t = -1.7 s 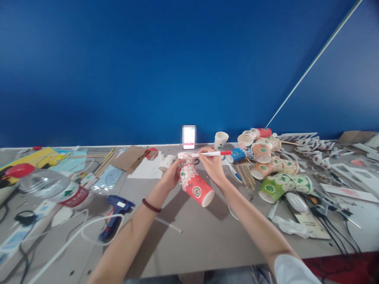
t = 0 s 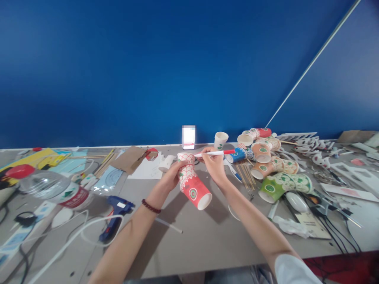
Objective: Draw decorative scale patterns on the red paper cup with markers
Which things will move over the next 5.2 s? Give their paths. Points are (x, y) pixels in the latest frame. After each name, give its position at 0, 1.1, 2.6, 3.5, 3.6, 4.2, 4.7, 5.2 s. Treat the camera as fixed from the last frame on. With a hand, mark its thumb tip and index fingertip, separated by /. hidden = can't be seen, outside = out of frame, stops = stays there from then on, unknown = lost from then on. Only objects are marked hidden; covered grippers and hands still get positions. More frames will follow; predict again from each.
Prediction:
chain of red patterned paper cups: (191, 181) (183, 178) stops

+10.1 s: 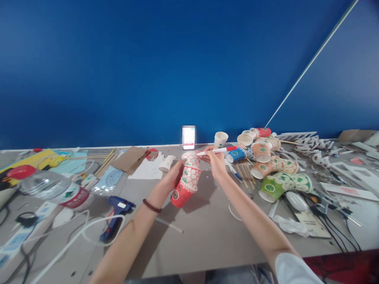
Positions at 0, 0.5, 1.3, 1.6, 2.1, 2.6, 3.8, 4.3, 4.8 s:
right hand: (205, 152)/(207, 152) (203, 154)/(202, 154) (202, 155)/(201, 155) (203, 154)/(202, 153) (204, 154)/(203, 153) (205, 154)/(205, 153) (205, 150)/(206, 150) (200, 151)/(201, 152) (200, 155)/(199, 155)

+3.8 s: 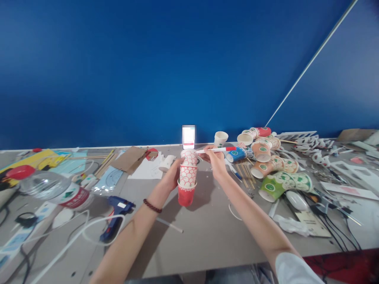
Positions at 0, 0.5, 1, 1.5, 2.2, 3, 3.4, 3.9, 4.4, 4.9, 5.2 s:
right hand: (205, 150)/(206, 150) (200, 151)/(201, 152) (200, 154)/(199, 154) (200, 154)/(200, 153) (201, 152)/(200, 152) (202, 152)/(203, 152) (202, 153)/(203, 153) (203, 150)/(203, 151) (199, 153)/(199, 153) stops

